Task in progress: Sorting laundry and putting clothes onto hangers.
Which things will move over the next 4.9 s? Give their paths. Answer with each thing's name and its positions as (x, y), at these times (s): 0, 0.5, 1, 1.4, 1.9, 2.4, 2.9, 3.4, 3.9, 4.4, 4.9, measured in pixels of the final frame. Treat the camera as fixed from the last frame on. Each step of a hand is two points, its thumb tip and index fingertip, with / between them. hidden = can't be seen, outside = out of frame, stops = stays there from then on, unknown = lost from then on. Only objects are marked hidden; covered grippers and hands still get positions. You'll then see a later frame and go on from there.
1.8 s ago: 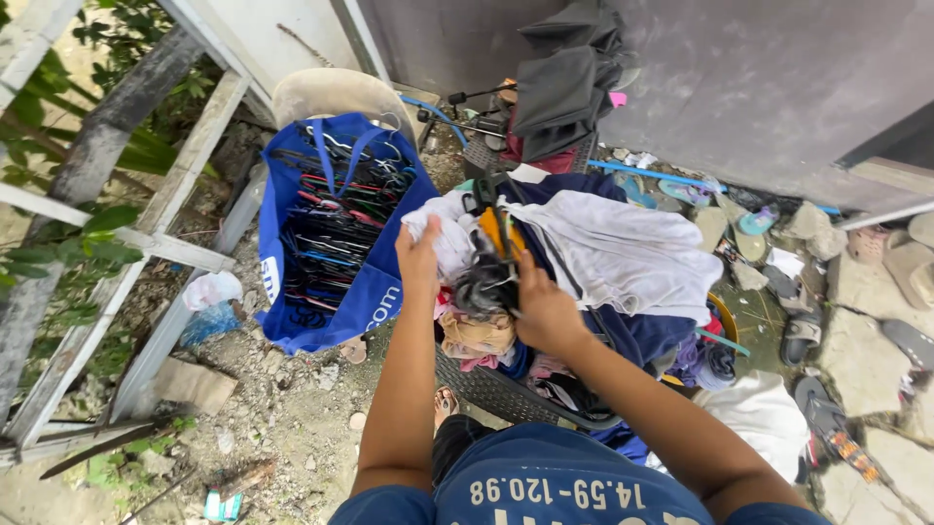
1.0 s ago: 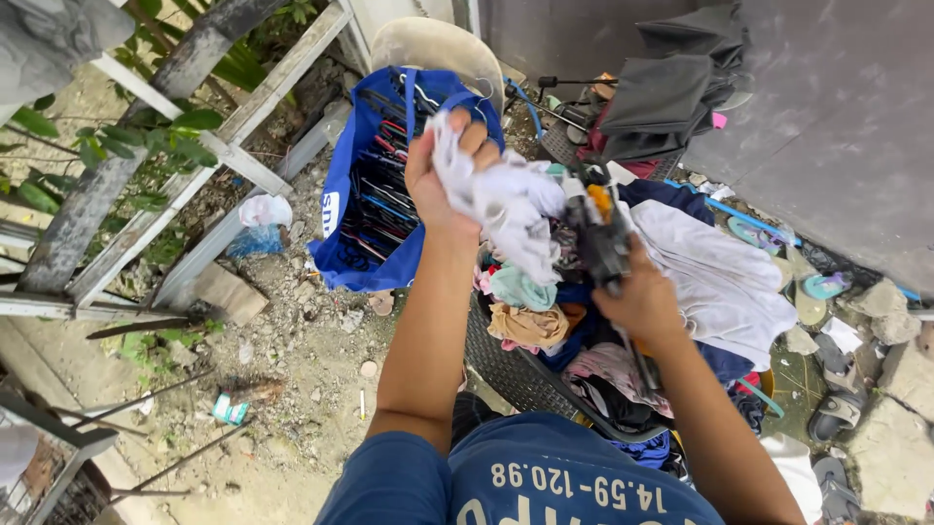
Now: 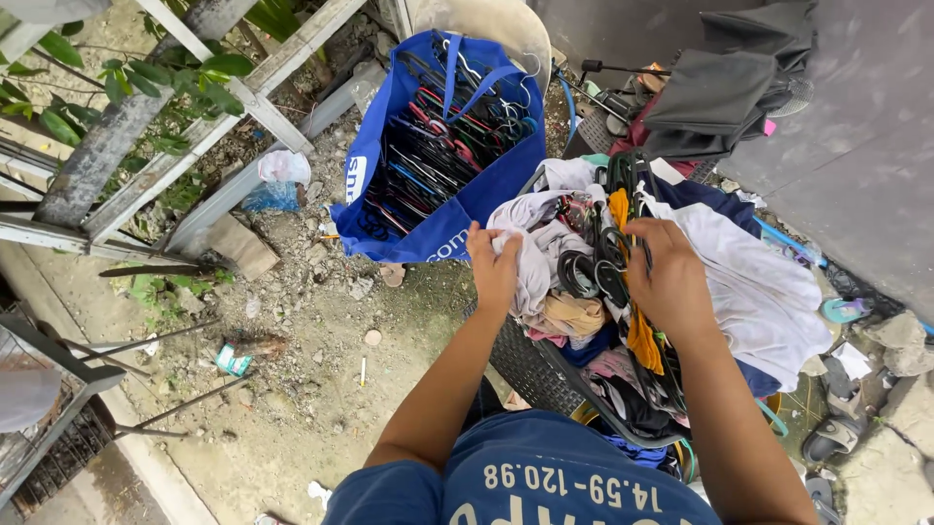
white tank top: (518, 233) (526, 223) (563, 163) (607, 106) (375, 97) (341, 170) (342, 174) (342, 169) (353, 179) (347, 167) (343, 167)
left hand: (514, 235)/(499, 228) (519, 247)/(486, 219) (550, 221)/(529, 186) (509, 171)/(536, 163) (335, 97)/(346, 74) (297, 152)/(306, 141) (265, 158)/(277, 155) (288, 158)/(283, 154) (302, 156)/(296, 146) (334, 163)/(348, 149) (327, 160)/(330, 153)
right hand: (632, 253)/(632, 222) (563, 184)/(558, 175) (616, 131)/(595, 124) (671, 33)/(651, 34) (443, 107)/(420, 90) (394, 140)/(387, 150) (422, 163)/(420, 176) (404, 186)/(397, 185) (407, 197)/(402, 202) (454, 193)/(454, 188) (436, 97)/(427, 89)

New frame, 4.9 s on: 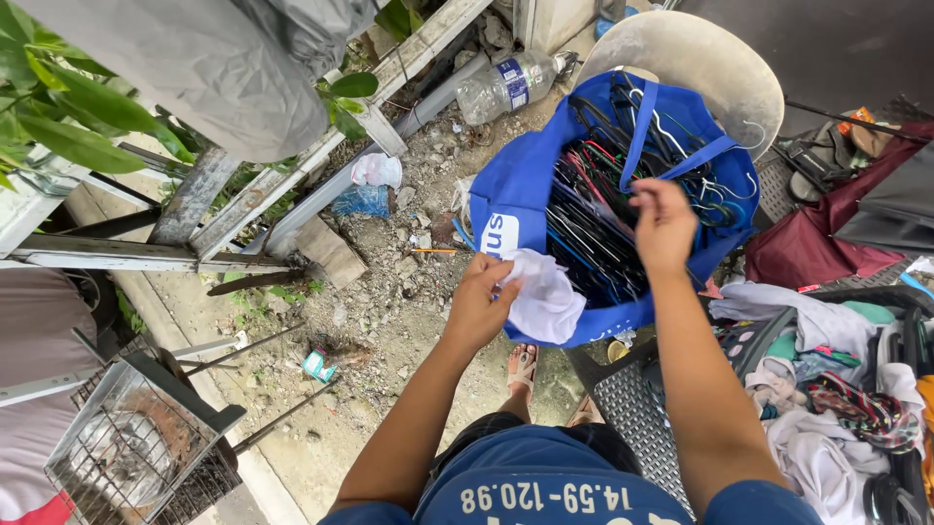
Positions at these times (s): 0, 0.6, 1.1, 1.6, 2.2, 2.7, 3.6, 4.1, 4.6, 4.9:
white tank top: (541, 296) (551, 302) (570, 325) (536, 314) (551, 291) (590, 293) (737, 363) (889, 330) outside outside
black plastic hanger: hidden (700, 285) (655, 273) (671, 292) (535, 233) (600, 225) (807, 292) outside outside outside
left hand: (524, 287)/(521, 271) (558, 288)/(566, 250) (582, 297)/(556, 277) (540, 317)/(526, 297) (434, 266)/(421, 256) (511, 251)/(501, 240) (675, 277)/(670, 234) (709, 210)/(670, 196) outside (925, 499)/outside
right hand: (648, 195)/(640, 185) (799, 237)/(791, 238) (730, 239)/(734, 216) (539, 303)/(531, 278) (744, 191)/(710, 189) (709, 213)/(696, 171) (900, 315)/(906, 302) outside outside (857, 507)/(892, 474)

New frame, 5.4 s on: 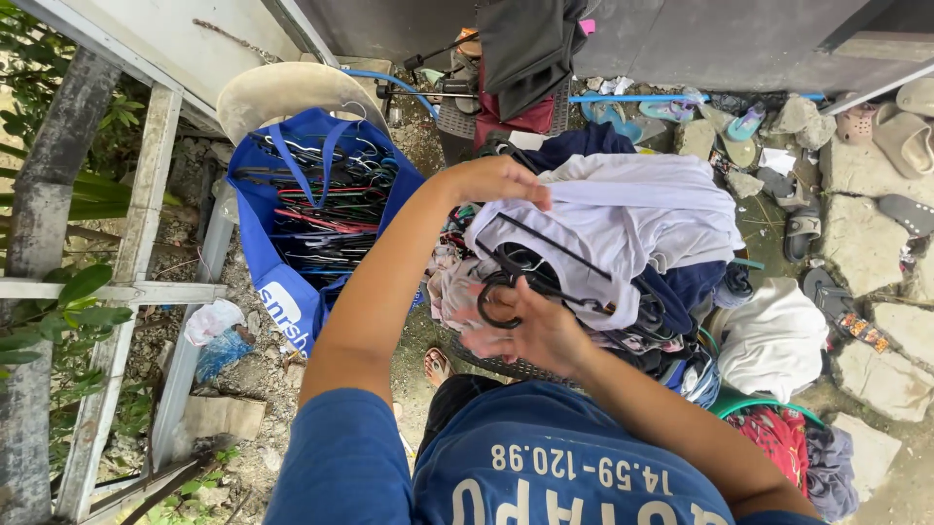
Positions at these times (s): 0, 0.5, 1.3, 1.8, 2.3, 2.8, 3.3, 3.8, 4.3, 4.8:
white tank top: (591, 233) (613, 204) (656, 157) (685, 125) (621, 164) (615, 181) hidden hidden hidden (651, 173)
black plastic hanger: (540, 274) (560, 254) (634, 212) (701, 175) (587, 248) (586, 234) hidden hidden hidden hidden
bunch of clothes on hangers: (674, 270) (674, 270) (674, 270) (674, 270) (674, 270) (630, 220) (638, 192) (702, 156) (691, 159) (636, 204)
white camisole: hidden hidden hidden hidden hidden hidden hidden hidden (603, 221) (505, 246)
left hand: (540, 210)/(546, 212) (512, 225)/(529, 211) (596, 55)/(653, 102) (632, 48)/(640, 6) (560, 86)/(569, 71) (468, 221)/(464, 215) (560, 253)/(558, 245) (593, 248)/(575, 226) (572, 204)/(575, 189) (470, 251)/(470, 218)
right hand: (517, 285)/(476, 287) (601, 261)/(582, 238) unknown

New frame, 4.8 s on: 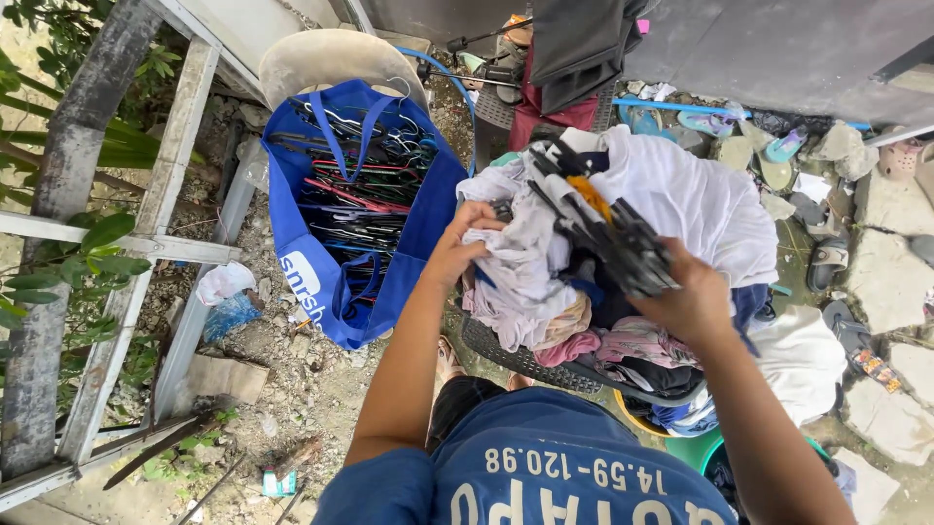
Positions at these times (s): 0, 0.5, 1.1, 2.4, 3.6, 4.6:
white tank top: (674, 190) (667, 211) (658, 206) stops
bunch of clothes on hangers: (657, 219) (660, 255) (644, 229) stops
white camisole: (522, 248) (485, 254) (471, 252) (277, 299) (216, 369) (260, 296)
left hand: (487, 249)/(490, 217) (445, 217)/(461, 210) (450, 263)/(430, 242) (168, 365)/(190, 361) (157, 368)/(135, 337) (171, 304)/(159, 274)
right hand: (633, 288)/(662, 245) (636, 348)/(638, 294) (492, 295)/(482, 251) (307, 200)/(301, 217) (278, 339)/(287, 346) (348, 250)/(345, 245)

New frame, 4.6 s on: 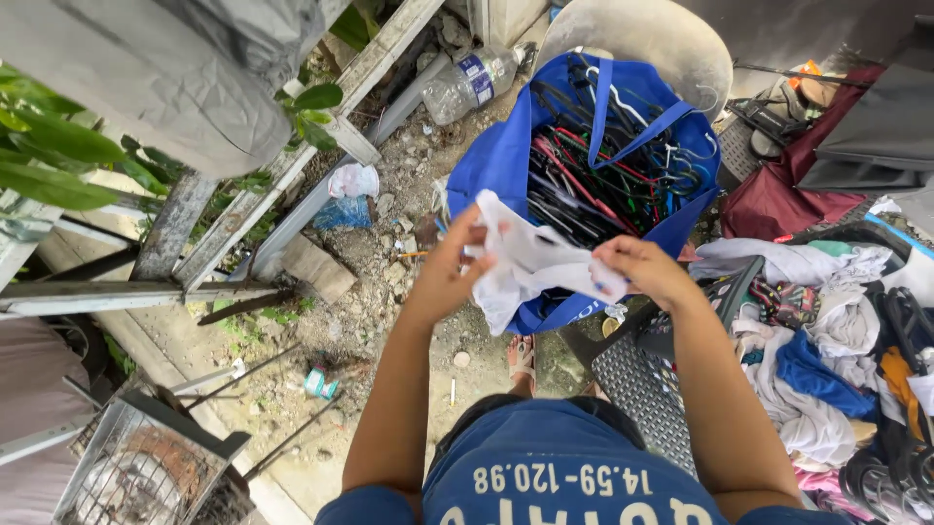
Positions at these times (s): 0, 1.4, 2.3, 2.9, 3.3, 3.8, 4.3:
white camisole: (528, 265) (489, 275) (527, 305) (507, 293) (504, 277) (531, 252) (586, 259)
pink plastic hanger: hidden (655, 263) (610, 267) (600, 210) (620, 207) (534, 189) (582, 198)
left hand: (493, 250)/(487, 209) (480, 255)/(436, 175) (535, 264)/(533, 243) (495, 245)/(485, 234) (494, 246)/(486, 234) (425, 232)/(421, 225) (494, 241)/(487, 234)
right hand: (609, 253)/(603, 245) (787, 217)/(762, 228) (702, 216)/(674, 223) (698, 203)/(692, 206) (532, 257)/(526, 262) (676, 182)/(669, 185) (705, 179)/(683, 156)

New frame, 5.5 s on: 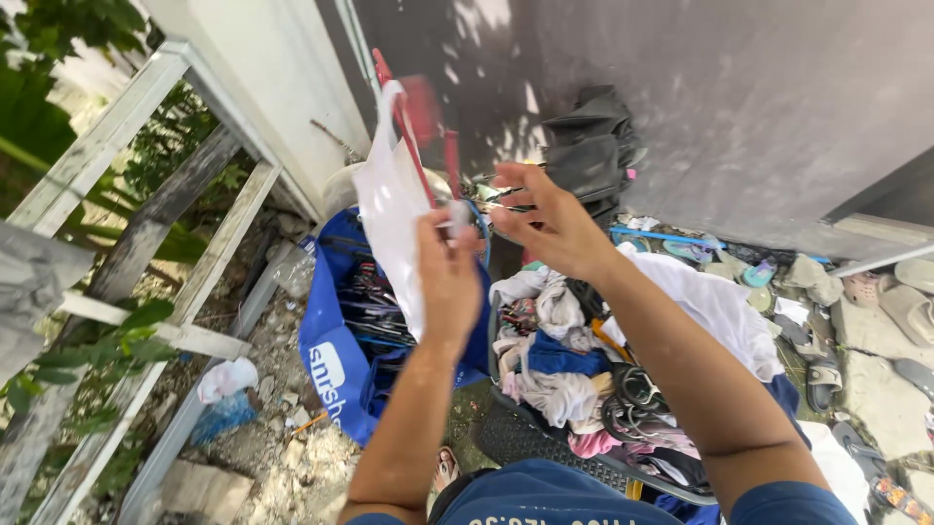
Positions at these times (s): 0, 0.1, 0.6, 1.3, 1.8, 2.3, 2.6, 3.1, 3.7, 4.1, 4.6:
white camisole: (397, 219) (456, 216) (565, 237) (772, 178) (704, 293) stops
pink plastic hanger: (420, 146) (507, 129) (568, 193) (742, 252) (666, 366) (653, 363) (668, 363) (699, 366) (714, 384) stops
off-white strappy top: (559, 309) (559, 309) (559, 309) (559, 309) (559, 309) (565, 317) (544, 320) (552, 332) (570, 351) (579, 348) (621, 341)
left hand: (467, 230)/(456, 215) (538, 234)/(526, 211) (493, 240)/(533, 258) (644, 157)/(695, 185) (546, 258)/(553, 259) (554, 320)/(542, 312) (505, 319)/(519, 309) (515, 328)/(524, 327) (550, 339)/(536, 333) (527, 311)/(521, 306) (450, 295)/(446, 287)
right hand: (500, 214)/(500, 180) (518, 195)/(518, 168) (638, 182)/(621, 170) (857, 293)/(846, 273) (686, 410)/(669, 391) (624, 351)/(627, 307) (609, 352)/(618, 308) (601, 352)/(609, 308) (595, 352)/(601, 337) (623, 337)/(626, 330) (712, 309)/(690, 295)

